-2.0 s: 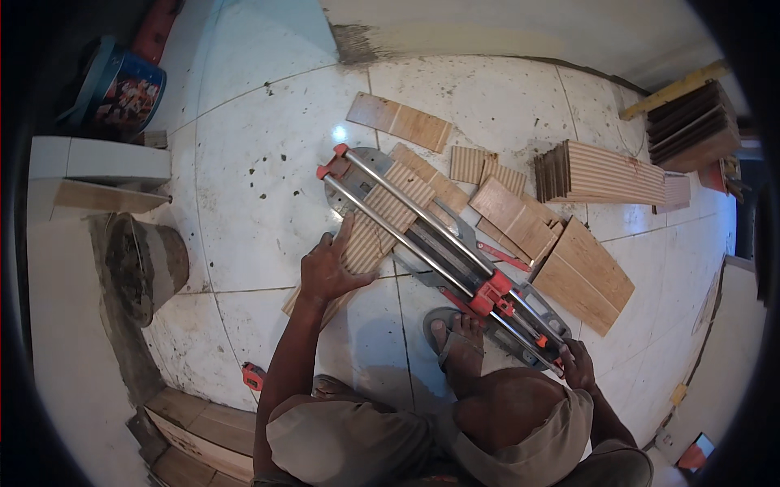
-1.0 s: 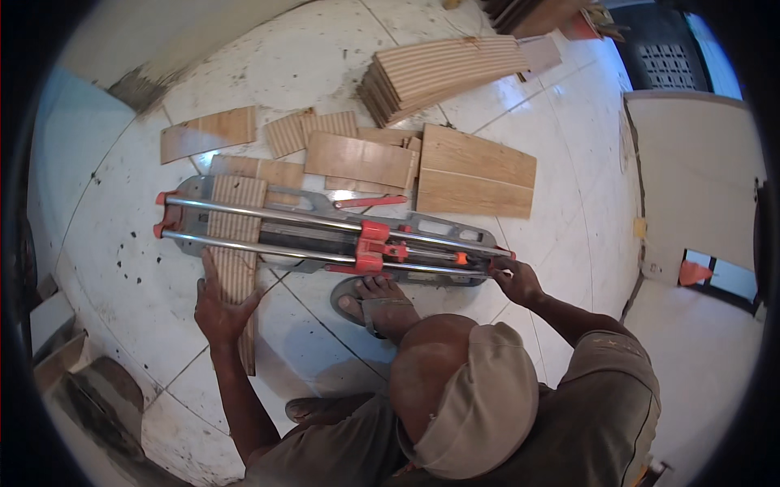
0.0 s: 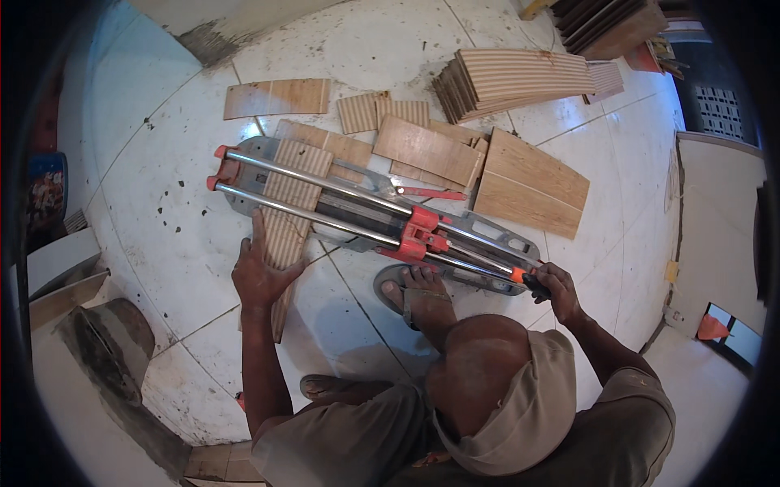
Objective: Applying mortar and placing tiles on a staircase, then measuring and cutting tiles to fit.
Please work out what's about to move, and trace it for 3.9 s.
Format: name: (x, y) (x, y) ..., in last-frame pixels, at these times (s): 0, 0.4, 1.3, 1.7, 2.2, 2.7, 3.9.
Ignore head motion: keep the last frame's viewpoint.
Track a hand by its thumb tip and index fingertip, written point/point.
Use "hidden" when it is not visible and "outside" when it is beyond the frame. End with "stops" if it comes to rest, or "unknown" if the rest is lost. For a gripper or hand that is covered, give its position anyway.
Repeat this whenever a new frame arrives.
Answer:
manual tile cutter with red carriage: (375, 222) (373, 218) (358, 215) stops
right hand: (541, 272)/(532, 277) (516, 277)/(522, 273) (436, 248)/(426, 224) (434, 245)/(421, 221) (436, 243)/(428, 221) (440, 241)/(432, 219) (434, 247)/(424, 225)

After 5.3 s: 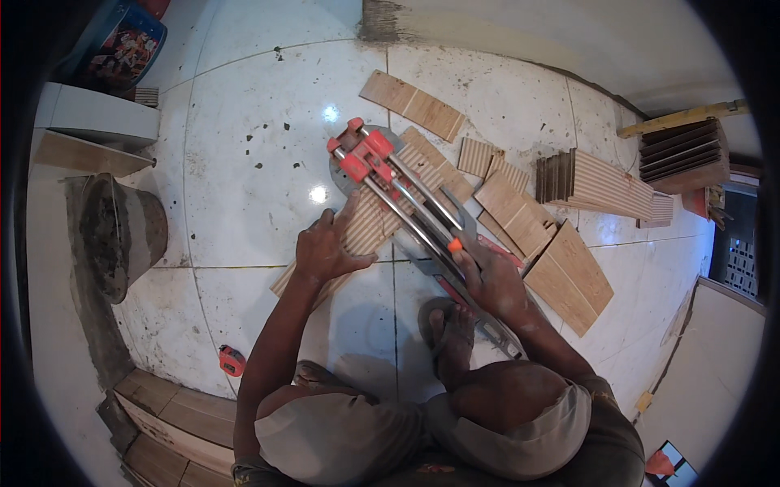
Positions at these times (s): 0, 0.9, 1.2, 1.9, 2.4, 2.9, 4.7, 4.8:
right hand: (463, 258)/(462, 235) (447, 254)/(466, 228) (454, 263)/(465, 235) (457, 258)/(467, 236) (457, 260)/(467, 240) (457, 257)/(468, 237) (453, 234)/(460, 237) (448, 237)/(459, 235)

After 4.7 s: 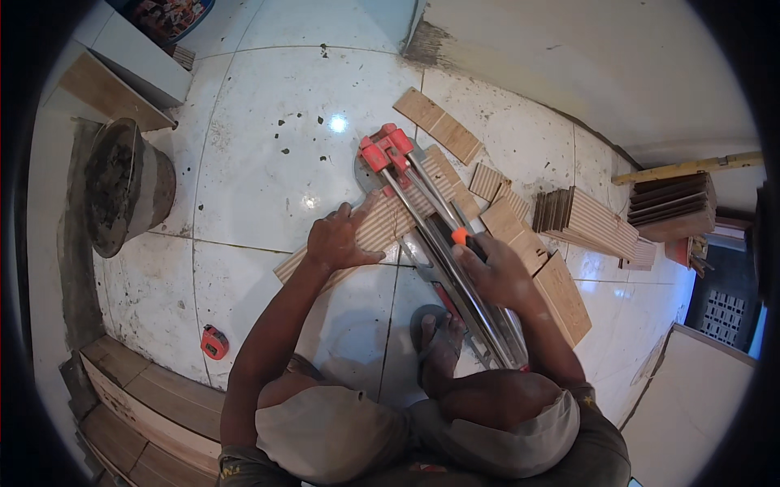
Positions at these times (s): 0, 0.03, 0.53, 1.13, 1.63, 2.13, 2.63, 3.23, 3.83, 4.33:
long ribbed tan tile: (372, 229) (368, 230) (374, 233) (376, 229) (368, 229) (373, 227) (347, 257) (336, 271) stops
short ribbed tile offcut: hidden hidden (431, 182) (431, 182) (431, 182) (435, 178) (496, 174) stops
left hand: (380, 259)/(373, 195) (379, 259)/(372, 195) (379, 259)/(375, 194) (379, 259)/(375, 194) (373, 260)/(368, 193) (376, 263)/(369, 194) (359, 283)/(337, 217) (346, 294)/(319, 233) stops
right hand: (464, 245)/(467, 251) (460, 246)/(467, 248) (456, 268)/(464, 262) (480, 295)/(493, 284) (494, 282)/(504, 285) (432, 189)/(444, 180) (508, 199)/(514, 196) (485, 313)/(491, 312) (473, 310)/(474, 300) (481, 315)/(487, 292)

